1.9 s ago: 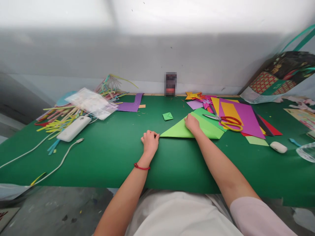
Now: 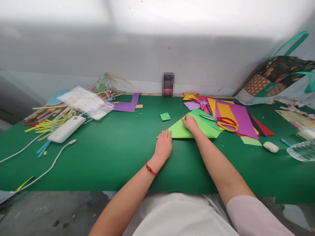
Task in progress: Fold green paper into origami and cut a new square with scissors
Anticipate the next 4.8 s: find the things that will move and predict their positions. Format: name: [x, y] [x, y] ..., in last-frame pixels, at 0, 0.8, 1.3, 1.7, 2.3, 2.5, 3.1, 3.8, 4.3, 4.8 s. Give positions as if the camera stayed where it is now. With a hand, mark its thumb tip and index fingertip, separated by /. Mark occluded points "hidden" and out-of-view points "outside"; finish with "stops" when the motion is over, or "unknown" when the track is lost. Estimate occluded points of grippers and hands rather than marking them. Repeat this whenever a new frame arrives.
left hand: [170, 138]/[171, 132] [170, 138]/[171, 132] [173, 139]/[171, 132] [174, 141]/[170, 131] [169, 127]/[167, 122] [175, 124]/[172, 117] [180, 127]/[181, 120] [179, 126]/[180, 121] [180, 127]/[180, 121] [159, 115]/[167, 112]

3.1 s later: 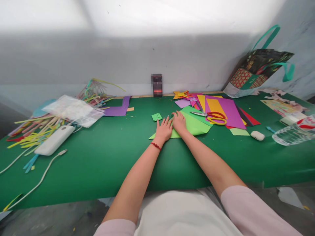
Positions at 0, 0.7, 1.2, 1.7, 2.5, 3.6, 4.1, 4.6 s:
large light green folded paper sheet: [188, 125] [188, 127] [182, 127] [181, 127] [182, 127] [175, 106] [177, 108] [170, 115]
left hand: [172, 126]/[173, 120] [171, 126]/[172, 120] [172, 126]/[172, 121] [151, 117]/[158, 113] [163, 127]/[166, 124] [164, 118]/[162, 119] [161, 116]/[161, 119] [155, 115]/[155, 120]
right hand: [174, 118]/[172, 114] [175, 121]/[172, 117] [182, 121]/[183, 118] [182, 121]/[183, 118] [191, 114]/[191, 116] [176, 118]/[174, 119] [173, 123]/[173, 123] [170, 130]/[168, 127]

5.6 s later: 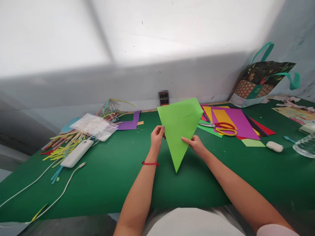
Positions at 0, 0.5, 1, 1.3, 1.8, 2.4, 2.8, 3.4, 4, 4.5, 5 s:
large light green folded paper sheet: [180, 125] [179, 129] [179, 127] [180, 127] [180, 127] [178, 129] [180, 129] [185, 123] [191, 119] [200, 116] [210, 114]
left hand: [165, 126]/[165, 131] [167, 128]/[165, 134] [167, 127]/[164, 136] [167, 127]/[164, 137] [170, 128]/[166, 134] [164, 127]/[167, 131] [165, 127]/[167, 133] [173, 130]/[170, 138] [175, 131]/[172, 140] [178, 131]/[178, 139] [181, 134]/[180, 142]
right hand: [181, 139]/[179, 136] [182, 140]/[179, 137] [182, 139]/[181, 140] [183, 137]/[181, 138] [181, 138]/[181, 140] [180, 139]/[179, 139] [182, 136]/[181, 137] [183, 135]/[186, 137] [184, 132]/[187, 136] [184, 133]/[189, 139] [189, 129]/[193, 136]

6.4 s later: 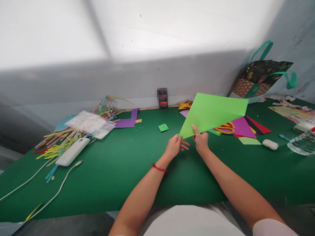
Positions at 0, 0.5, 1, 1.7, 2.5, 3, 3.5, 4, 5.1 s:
large light green folded paper sheet: [209, 113] [208, 111] [206, 112] [206, 111] [201, 113] [195, 114] [200, 116] [179, 123] [181, 124]
left hand: [185, 134]/[184, 139] [185, 136]/[183, 141] [185, 135]/[184, 142] [188, 138]/[184, 142] [185, 135]/[183, 143] [181, 132]/[181, 141] [183, 133]/[184, 144] [168, 126]/[170, 132] [169, 127]/[168, 135]
right hand: [192, 125]/[194, 131] [189, 126]/[192, 133] [188, 127]/[191, 134] [188, 127]/[191, 135] [184, 129]/[188, 138] [181, 131]/[188, 142] [189, 127]/[190, 128] [178, 136]/[178, 134] [180, 135]/[180, 131]

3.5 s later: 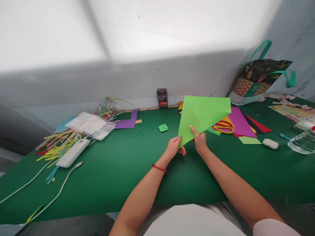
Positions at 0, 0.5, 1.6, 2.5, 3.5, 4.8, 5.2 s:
large light green folded paper sheet: [199, 115] [179, 124] [181, 124] [207, 114] [207, 116] [195, 118] [197, 117]
left hand: [183, 133]/[184, 144] [168, 126]/[170, 132] [169, 127]/[168, 135] [184, 135]/[183, 142] [185, 135]/[188, 140] [183, 136]/[185, 142] [185, 137]/[184, 144]
right hand: [189, 127]/[190, 128] [178, 137]/[178, 134] [180, 135]/[180, 131] [197, 123]/[200, 121] [200, 123]/[202, 124] [189, 127]/[190, 126] [189, 127]/[191, 125]

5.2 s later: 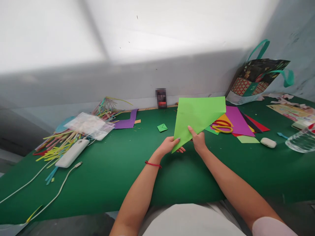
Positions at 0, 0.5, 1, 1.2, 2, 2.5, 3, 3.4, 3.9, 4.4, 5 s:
large light green folded paper sheet: [195, 117] [201, 115] [201, 114] [196, 116] [187, 122] [184, 124] [190, 121] [195, 119] stops
left hand: [183, 137]/[183, 144] [188, 142]/[183, 142] [187, 141]/[184, 146] [187, 144]/[185, 149] [190, 148]/[190, 150] [190, 148]/[190, 150] [191, 148]/[188, 155] [190, 145]/[189, 156] [188, 143]/[193, 151] [187, 142]/[194, 150] [191, 149]/[192, 144]
right hand: [187, 126]/[189, 125] [192, 125]/[193, 124] [193, 124]/[194, 123] [190, 126]/[192, 124] [186, 128]/[186, 125] [183, 130]/[183, 129] [186, 128]/[187, 127] [191, 126]/[193, 124] [193, 125]/[194, 124] stops

